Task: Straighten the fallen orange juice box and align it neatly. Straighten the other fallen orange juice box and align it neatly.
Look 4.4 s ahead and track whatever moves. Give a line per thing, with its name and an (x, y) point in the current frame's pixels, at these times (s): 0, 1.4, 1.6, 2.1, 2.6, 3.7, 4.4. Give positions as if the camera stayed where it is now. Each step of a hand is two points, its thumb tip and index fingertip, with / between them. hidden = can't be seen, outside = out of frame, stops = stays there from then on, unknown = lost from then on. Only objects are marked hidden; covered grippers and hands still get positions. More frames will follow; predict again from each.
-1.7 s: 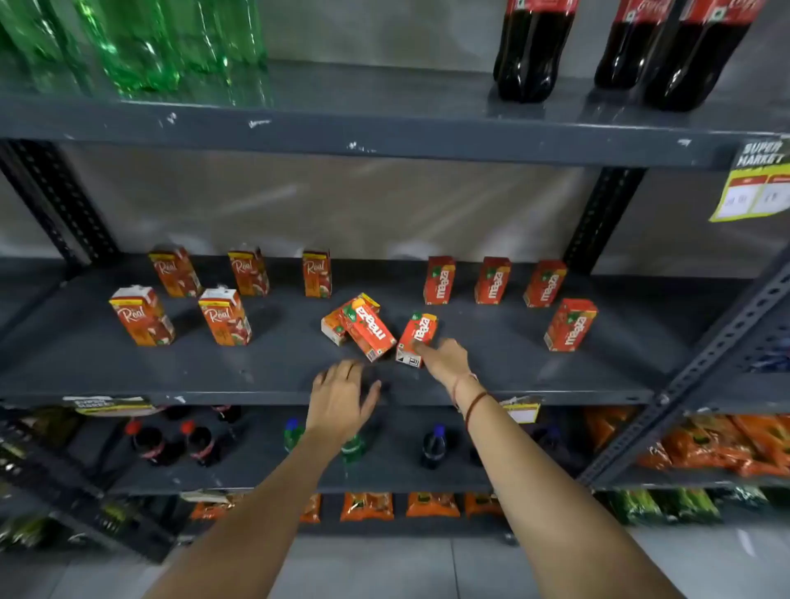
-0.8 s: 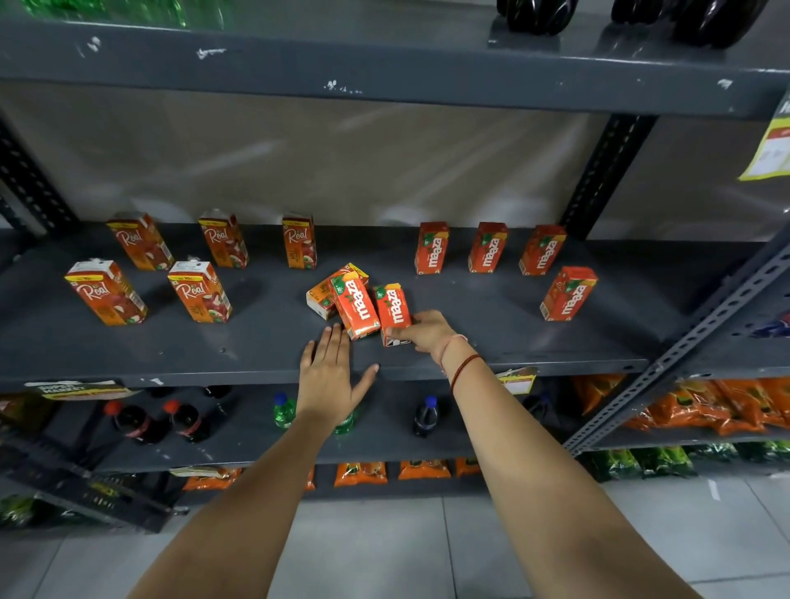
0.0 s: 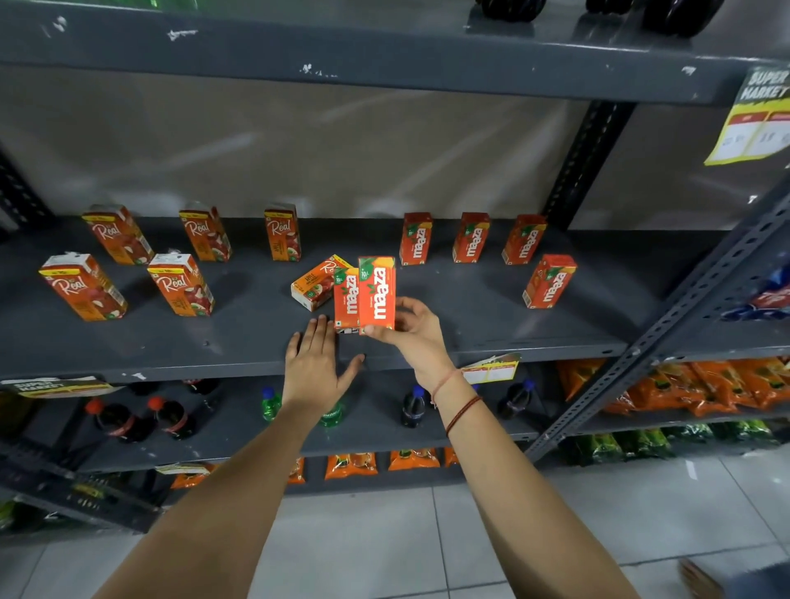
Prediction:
orange Maaza juice box: (377, 294) (491, 282) stops
orange Maaza juice box: (348, 300) (348, 300) (348, 300) (369, 300) (356, 300) (362, 297) (392, 276)
right hand: (366, 332)/(388, 306) (479, 309)/(492, 288) (480, 313)/(504, 294) (381, 300)/(387, 315) (352, 290)/(389, 299) (384, 284)/(381, 288) (397, 258)/(394, 243)

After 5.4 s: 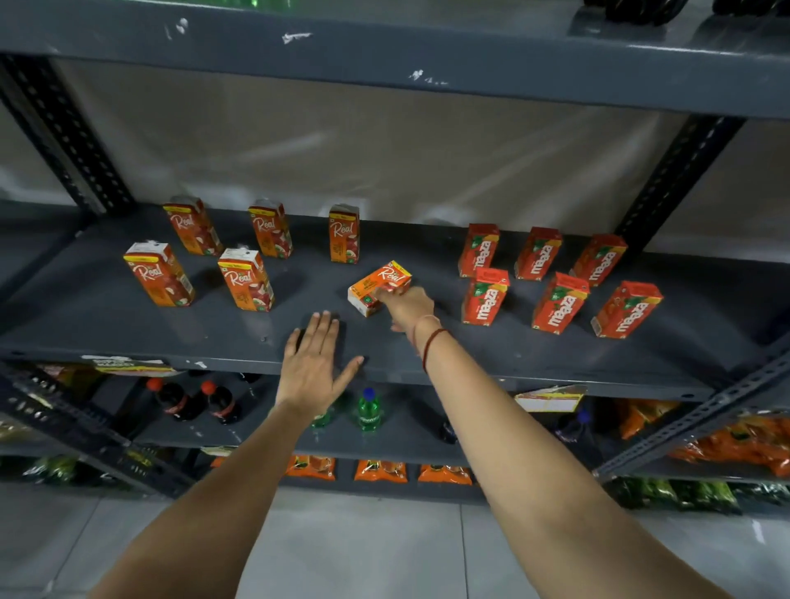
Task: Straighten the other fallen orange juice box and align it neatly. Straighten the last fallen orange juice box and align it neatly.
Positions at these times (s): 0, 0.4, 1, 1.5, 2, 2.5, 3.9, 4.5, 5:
orange Real juice box: (379, 287) (378, 285) (352, 290) (355, 291) (337, 287) (336, 288) (329, 287) stops
left hand: (360, 354)/(331, 320) (330, 351)/(305, 321) (330, 352)/(305, 325) (330, 351)/(306, 325) (329, 353)/(306, 318) (330, 352)/(305, 319) (480, 342)/(444, 312) (495, 322)/(467, 323) (501, 327)/(472, 324)
right hand: (372, 289)/(384, 298) (346, 285)/(394, 295) (325, 313)/(342, 307) (332, 320)/(348, 304) (327, 319)/(346, 291) (328, 318)/(344, 298) (528, 333)/(564, 333) (531, 319)/(558, 317) (531, 326)/(557, 318)

